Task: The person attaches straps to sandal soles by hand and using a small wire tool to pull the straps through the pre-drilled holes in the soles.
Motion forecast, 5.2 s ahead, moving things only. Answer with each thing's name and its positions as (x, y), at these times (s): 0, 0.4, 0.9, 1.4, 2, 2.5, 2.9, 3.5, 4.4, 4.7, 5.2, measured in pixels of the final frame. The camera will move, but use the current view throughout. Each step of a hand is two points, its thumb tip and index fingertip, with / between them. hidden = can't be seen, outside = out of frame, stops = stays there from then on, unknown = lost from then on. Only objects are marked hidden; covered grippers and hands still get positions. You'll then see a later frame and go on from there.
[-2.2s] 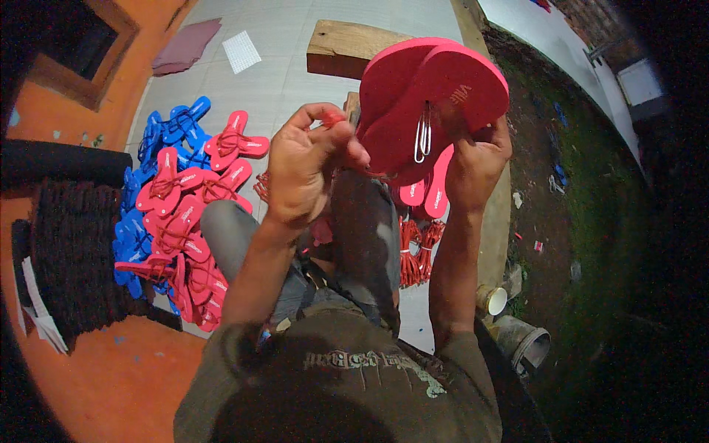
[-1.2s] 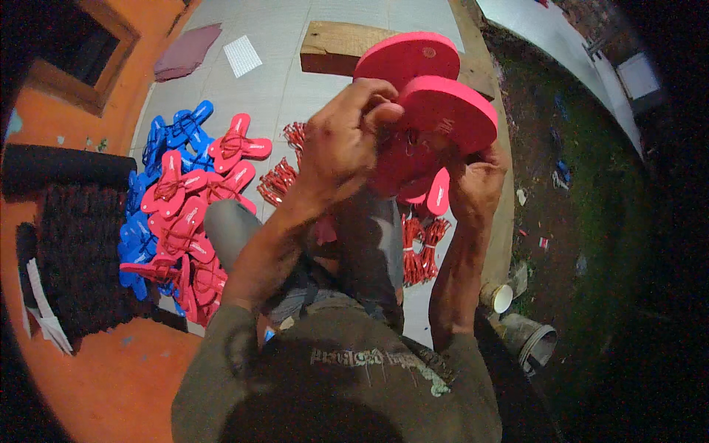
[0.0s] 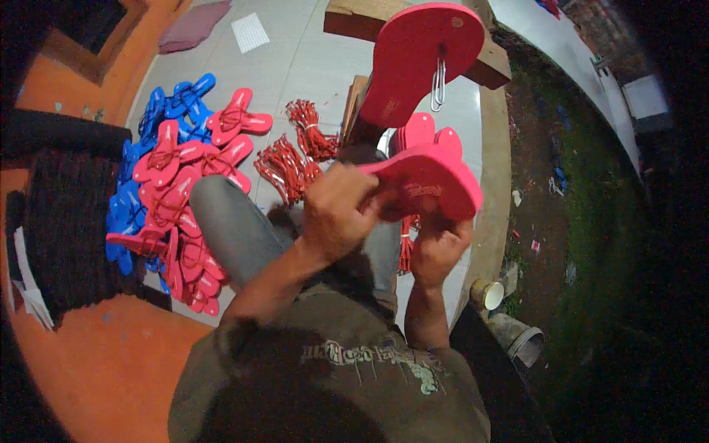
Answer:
pink sandal sole: (415, 186) (356, 201) (360, 213) (245, 179) (337, 248) (316, 243) stops
pink sandal sole: (415, 64) (415, 64) (415, 64) (415, 64) (415, 64) (415, 64) (416, 53) (416, 50) (378, 204) (377, 169) (378, 159)
red sandal strap: hidden (350, 223) (350, 217) (246, 189) (340, 249) (312, 247) hidden hidden hidden hidden hidden
red sandal strap: hidden hidden hidden hidden (364, 192) (334, 196) (418, 104) (396, 169) (362, 257) (378, 211) (329, 235)
left hand: (385, 182)/(367, 175) (350, 219)/(341, 211) (322, 237)/(310, 226) (208, 179)/(203, 172) (325, 237)/(317, 236) (332, 154)/(340, 161) (412, 107)/(411, 105) (417, 94)/(406, 91) (350, 208)/(338, 179) (386, 233)/(374, 216) (371, 173)/(372, 160)
right hand: (421, 195)/(433, 176) (371, 188)/(378, 177) (400, 185)/(396, 177) (333, 216)/(339, 211) (355, 217)/(362, 214) (334, 229)/(341, 222) (456, 27)/(459, 21) (450, 23)/(445, 21) (401, 214)/(402, 193) (412, 200)/(424, 177) (405, 172)/(405, 152)

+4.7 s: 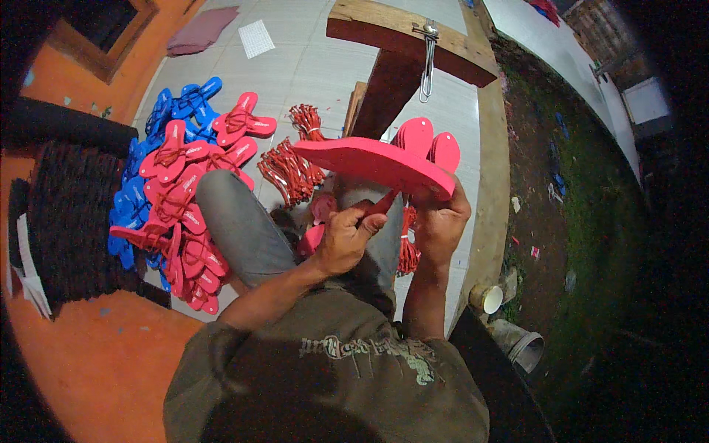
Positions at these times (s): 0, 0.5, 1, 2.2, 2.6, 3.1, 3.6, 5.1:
pink sandal sole: (379, 164) (381, 151) (405, 113) (405, 64) (405, 64) (405, 64) (405, 64) (412, 59)
red sandal strap: (380, 206) (334, 224) hidden (373, 165) (379, 155) (359, 147) (392, 146) (396, 126)
left hand: (388, 226)/(377, 212) (373, 166)/(375, 155) (403, 133)/(411, 119) (369, 170)/(363, 164) (326, 180)/(345, 166) (327, 204)/(336, 164) (361, 194)/(363, 185) (455, 27)/(427, 14)
right hand: (412, 192)/(423, 171) (405, 164)/(405, 147) (431, 151)/(436, 128) (369, 187)/(371, 182) (424, 205)/(422, 198) (415, 200)/(443, 165) (464, 171)/(463, 160) (432, 119)/(409, 123)

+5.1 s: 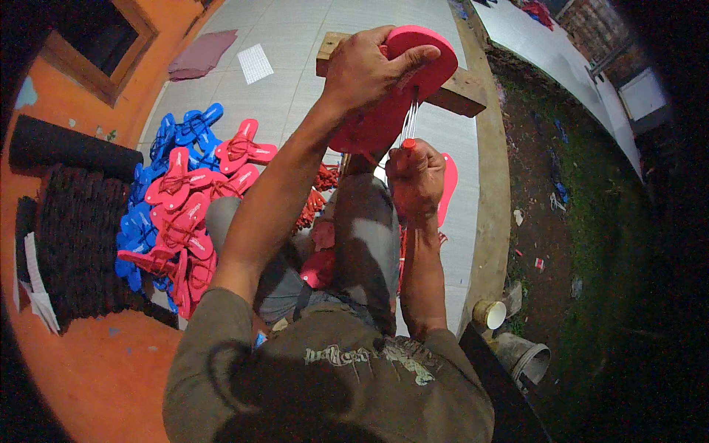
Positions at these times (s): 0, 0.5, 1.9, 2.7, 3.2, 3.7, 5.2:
pink sandal sole: (393, 94) (392, 96) (433, 183) (430, 101) (436, 103) (438, 107) (248, 156)
red sandal strap: (382, 162) (392, 166) hidden (358, 137) (402, 155) (401, 118) (238, 170)
left hand: (436, 57)/(408, 43) (435, 53)/(408, 44) (403, 170)/(403, 144) (353, 113)/(348, 111) (416, 145)/(402, 137) (399, 91)/(395, 106) (188, 188)/(190, 178)
right hand: (417, 153)/(395, 157) (421, 131)/(407, 154) (443, 170)/(447, 161) (430, 91)/(445, 79) (440, 89)/(446, 72) (438, 100)/(442, 83) (315, 241)/(309, 225)

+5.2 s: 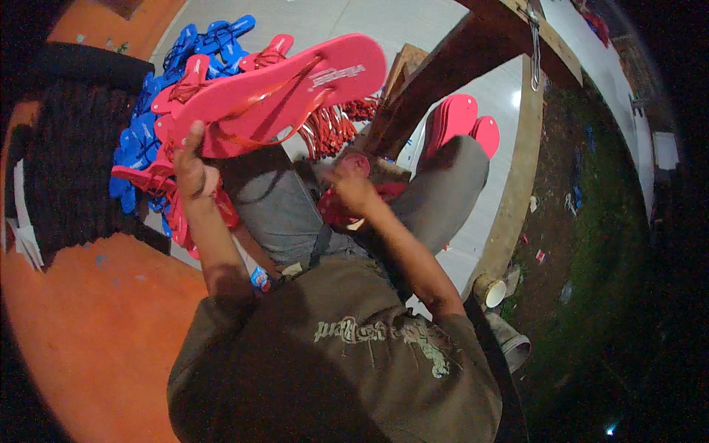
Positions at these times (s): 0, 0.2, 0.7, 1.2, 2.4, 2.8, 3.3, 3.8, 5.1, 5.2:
pink sandal sole: (357, 204) (369, 204) (415, 212) (411, 223) (272, 67) stops
pink sandal sole: (279, 97) (256, 116) (341, 130) (404, 226) (263, 66) stops
red sandal strap: hidden hidden (416, 213) (409, 233) hidden hidden hidden hidden hidden hidden
red sandal strap: (266, 113) (247, 127) (326, 133) (393, 225) (259, 73) stops
small pink cup: (354, 166) (354, 166) (354, 166) (354, 166) (360, 165) (375, 59) (375, 73) stops
pink sandal sole: (456, 122) (456, 122) (456, 122) (456, 122) (456, 122) (456, 122) (456, 122) (456, 122) (498, 121) (503, 115)
left hand: (201, 125)/(204, 113) (182, 127)/(187, 114) (258, 81)/(270, 76) (401, 194)/(402, 181) (191, 116)/(190, 111) (222, 139)/(220, 133) (215, 140)/(215, 135) (215, 130)/(215, 125) (480, 146)/(503, 123) (482, 140)/(506, 120)
right hand: (329, 194)/(326, 175) (331, 210)/(327, 203) (468, 184)/(475, 166) (420, 228)/(433, 206) (351, 166)/(355, 145) (371, 68)/(379, 54) (355, 72)/(366, 62) (468, 115)/(461, 115) (515, 163)/(525, 140) (521, 160)/(531, 137)

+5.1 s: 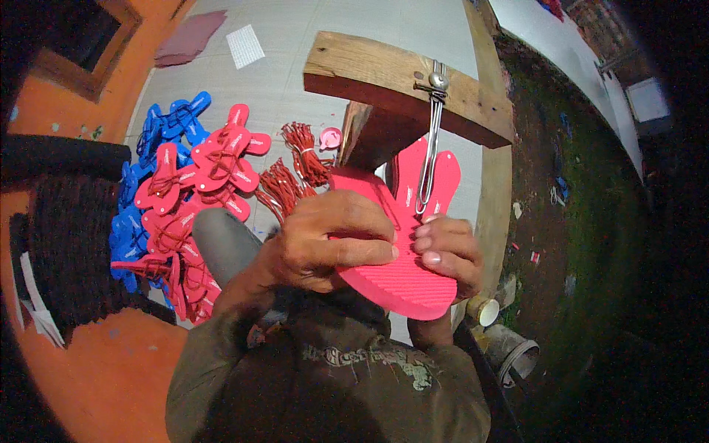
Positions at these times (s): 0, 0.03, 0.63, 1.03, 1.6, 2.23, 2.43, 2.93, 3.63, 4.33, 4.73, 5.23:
pink sandal sole: (388, 244) (390, 239) (422, 198) (377, 114) stops
pink sandal sole: (444, 183) (444, 183) (444, 183) (440, 189) (382, 244) (401, 236) (405, 233) (416, 137) stops
red sandal strap: hidden hidden hidden hidden hidden hidden hidden hidden (293, 186) (310, 208) (351, 254) (374, 322)
red sandal strap: hidden hidden hidden hidden hidden hidden hidden hidden (290, 189) (302, 215) (329, 259) (316, 331)
left hand: (374, 267)/(390, 249) (374, 264)/(391, 247) (419, 217)/(396, 167) (333, 189)/(317, 179) (386, 217)/(377, 203) (383, 239)/(399, 230) (399, 215)/(395, 188) (254, 144)/(254, 151) (300, 168)/(293, 171) (308, 224)/(309, 214) (327, 249)/(321, 246) (303, 331)/(296, 321)
right hand: (410, 275)/(422, 250) (414, 274)/(428, 247) (434, 219)/(493, 185) (444, 177)/(470, 179) (381, 267)/(421, 236) (431, 253)/(436, 243) (429, 239)/(455, 209) (357, 224)/(361, 226) (341, 228)/(348, 233) (327, 219)/(327, 213) (331, 281)/(341, 246) (385, 343)/(384, 336)

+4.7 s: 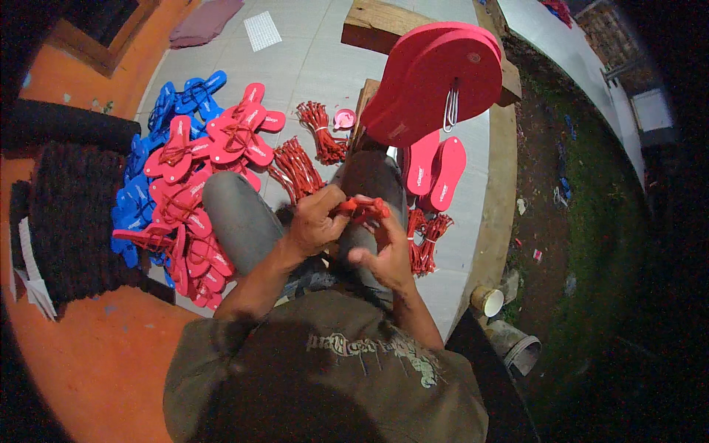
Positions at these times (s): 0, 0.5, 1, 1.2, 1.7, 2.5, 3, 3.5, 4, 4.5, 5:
red sandal strap: (371, 208) (394, 279) (397, 254) (387, 243) (403, 239) (380, 209) (362, 222) (366, 221) (367, 216) (395, 194) (438, 177)
red sandal strap: (352, 207) (338, 279) (317, 267) (320, 265) (315, 269) (306, 276) stops
left hand: (346, 206)/(341, 202) (323, 281)/(314, 274) (306, 277)/(301, 274) (329, 265)/(322, 252) (399, 249)/(395, 247) (373, 225)/(371, 206) (360, 202)/(365, 210) (368, 192)/(374, 206) (367, 190)/(374, 203) (378, 214)/(373, 200) (352, 211)/(346, 191)
right hand: (352, 233)/(362, 200) (407, 300)/(404, 296) (419, 215)/(403, 207) (415, 203)/(397, 190) (415, 219)/(405, 213) (384, 200)/(379, 200) (385, 195)/(375, 201) (391, 189)/(376, 188) (390, 188)/(373, 193) (414, 172)/(407, 168) (454, 134)/(441, 125)

